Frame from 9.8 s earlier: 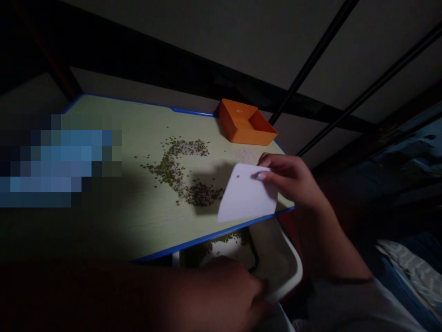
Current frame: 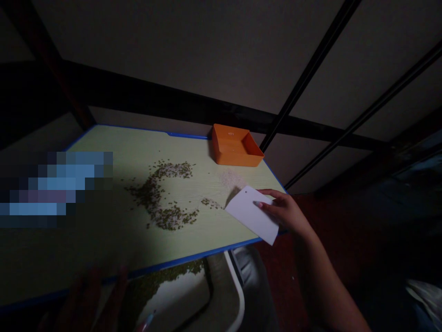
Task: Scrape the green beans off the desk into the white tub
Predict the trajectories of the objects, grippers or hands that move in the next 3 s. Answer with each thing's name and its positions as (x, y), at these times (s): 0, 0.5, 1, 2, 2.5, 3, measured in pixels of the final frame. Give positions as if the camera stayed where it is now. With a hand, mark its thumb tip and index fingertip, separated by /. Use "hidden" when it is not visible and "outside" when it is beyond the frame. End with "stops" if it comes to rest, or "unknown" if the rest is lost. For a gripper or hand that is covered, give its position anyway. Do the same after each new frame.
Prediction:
white plastic scraper: (252, 213) (249, 215) (237, 224) (238, 228) (209, 240) (206, 229)
right hand: (256, 205)/(255, 196) (253, 207)/(251, 197) (241, 216)/(238, 203) (243, 219)/(241, 207) (213, 231)/(209, 214) (213, 221)/(215, 214)

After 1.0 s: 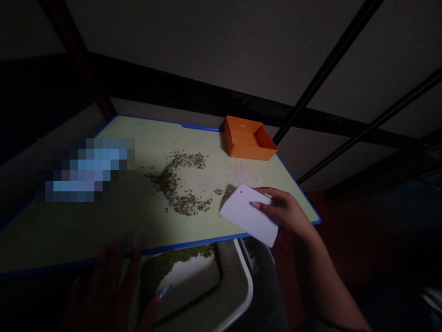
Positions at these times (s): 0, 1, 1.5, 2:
white plastic scraper: (249, 213) (250, 216) (222, 225) (220, 215)
left hand: (150, 287)/(140, 250) (150, 290)/(139, 252) (148, 294)/(137, 254) (148, 297)/(134, 255)
right hand: (253, 206)/(249, 194) (255, 208)/(253, 197) (226, 217)/(223, 202) (228, 208)/(229, 202)

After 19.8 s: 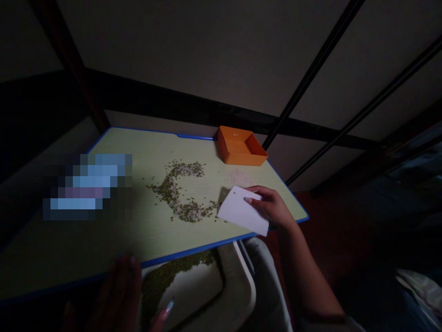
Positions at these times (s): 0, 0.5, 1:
white plastic scraper: (243, 210) (239, 206) (229, 213)
right hand: (246, 201)/(244, 193) (240, 199)/(238, 191) (231, 205)/(227, 196)

